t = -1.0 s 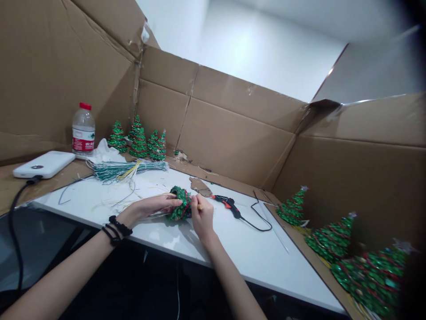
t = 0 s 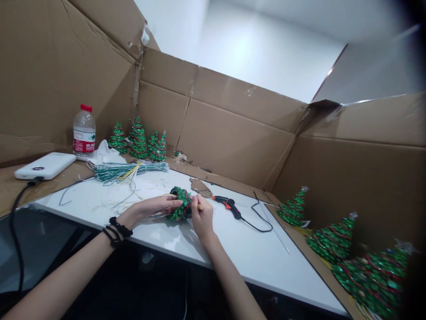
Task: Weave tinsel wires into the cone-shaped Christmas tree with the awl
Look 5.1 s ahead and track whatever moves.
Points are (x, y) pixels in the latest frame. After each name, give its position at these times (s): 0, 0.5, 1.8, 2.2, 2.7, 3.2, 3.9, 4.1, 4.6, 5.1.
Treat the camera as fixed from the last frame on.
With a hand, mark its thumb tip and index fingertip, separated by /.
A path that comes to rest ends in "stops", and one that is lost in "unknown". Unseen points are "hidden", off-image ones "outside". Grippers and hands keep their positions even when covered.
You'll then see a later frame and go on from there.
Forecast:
green tinsel cone Christmas tree: (180, 205) (180, 205) (180, 204) (182, 204) (183, 205) (183, 205) (186, 205) (187, 205) (187, 205) (188, 200)
wooden-handled awl: (199, 206) (198, 206) (198, 206) (200, 207) (205, 209) (208, 212) (218, 221) (222, 221) (223, 219) (224, 215)
right hand: (195, 197)/(197, 211) (194, 197)/(197, 211) (194, 197)/(197, 210) (196, 197)/(198, 211) (201, 197)/(200, 211) (204, 201)/(200, 215) (215, 208)/(206, 220) (223, 212)/(212, 220) (223, 213)/(216, 213) (223, 209)/(217, 210)

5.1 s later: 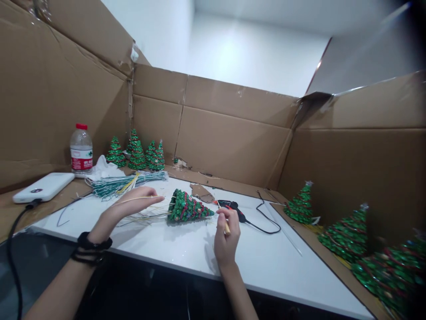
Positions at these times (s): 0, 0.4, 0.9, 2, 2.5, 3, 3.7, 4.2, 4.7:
wooden-handled awl: (224, 221) (222, 223) (218, 222) (200, 199) (206, 203) (233, 211) (245, 251) (256, 230) (265, 214)
thin yellow and white wire strand: hidden hidden hidden (150, 212) (157, 230) (176, 284) (232, 285) (205, 244) (190, 222)
left hand: (164, 197)/(155, 204) (141, 197)/(137, 204) (141, 203)/(147, 206) (159, 206)/(159, 208) unknown
right hand: (223, 215)/(217, 217) (219, 214)/(213, 216) (213, 214)/(207, 215) (196, 204)/(192, 202) (200, 202)/(198, 197) (238, 213)/(238, 209) (252, 258)/(235, 247) unknown

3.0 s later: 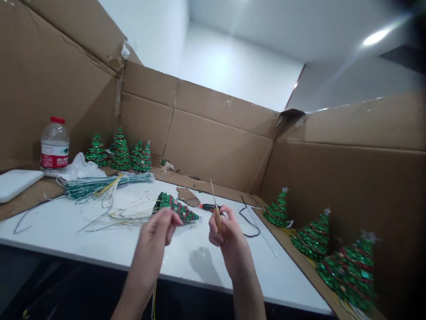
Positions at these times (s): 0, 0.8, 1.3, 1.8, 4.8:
wooden-handled awl: (217, 216) (226, 255) (237, 234) (246, 218) (192, 224)
thin yellow and white wire strand: (154, 293) (212, 290) (188, 250) (175, 227) hidden
left hand: (171, 206)/(176, 223) (222, 248)/(221, 257) (231, 269)/(230, 279) (173, 231)/(180, 226) (171, 213)/(169, 219)
right hand: (222, 217)/(222, 214) (232, 261)/(217, 251) unknown

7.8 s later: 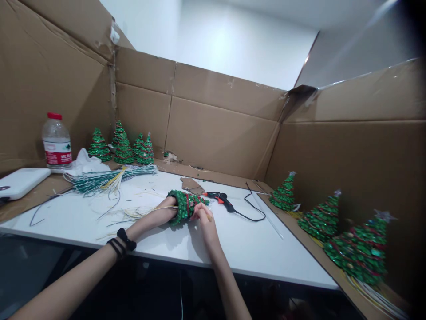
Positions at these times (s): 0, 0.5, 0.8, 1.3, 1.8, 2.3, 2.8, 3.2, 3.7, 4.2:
wooden-handled awl: (207, 214) (207, 212) (200, 215) (197, 209) (196, 207) (218, 215) (224, 213) (222, 212) (219, 213) (213, 216)
left hand: (190, 210)/(196, 208) (181, 211)/(189, 207) (183, 208)/(190, 205) (184, 208)/(190, 206) (185, 207)/(192, 205) (185, 208)/(190, 209) (184, 210)/(190, 210) (183, 210)/(190, 209) (182, 210)/(188, 210) (188, 204)/(187, 212)
right hand: (198, 212)/(197, 216) (198, 204)/(195, 210) (193, 212)/(190, 199) (193, 211)/(189, 199) (192, 211)/(188, 201) (212, 201)/(206, 204) (216, 198)/(214, 210) (214, 198)/(212, 210) (213, 198)/(207, 210) (205, 200)/(200, 215)

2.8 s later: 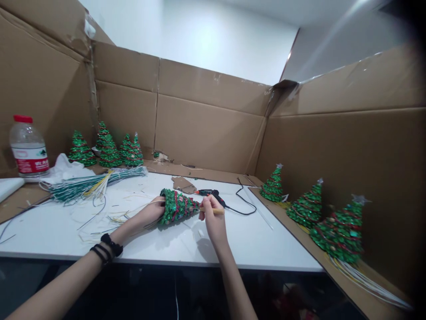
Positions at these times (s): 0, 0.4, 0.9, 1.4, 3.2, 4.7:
wooden-handled awl: (213, 211) (211, 210) (208, 211) (202, 215) (211, 212) (202, 219)
right hand: (205, 196)/(203, 209) (203, 196)/(201, 209) (201, 196)/(197, 209) (193, 199)/(189, 215) (200, 199)/(196, 214) (188, 205)/(180, 200)

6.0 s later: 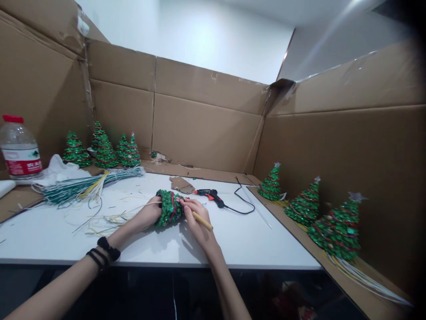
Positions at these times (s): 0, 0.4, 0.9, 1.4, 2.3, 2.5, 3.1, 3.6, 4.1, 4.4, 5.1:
wooden-handled awl: (200, 220) (201, 219) (203, 219) (203, 219) (200, 220) (201, 220) (202, 219) (200, 220) (201, 221) (202, 219) (214, 225)
right hand: (186, 205)/(177, 202) (187, 204)/(177, 201) (188, 204)/(179, 201) (188, 204)/(178, 203) (185, 206)/(176, 203) (185, 206)/(177, 203) (186, 206)/(177, 202) (185, 206)/(176, 201) (186, 206)/(179, 200) (187, 205)/(180, 200) (200, 202)/(190, 197)

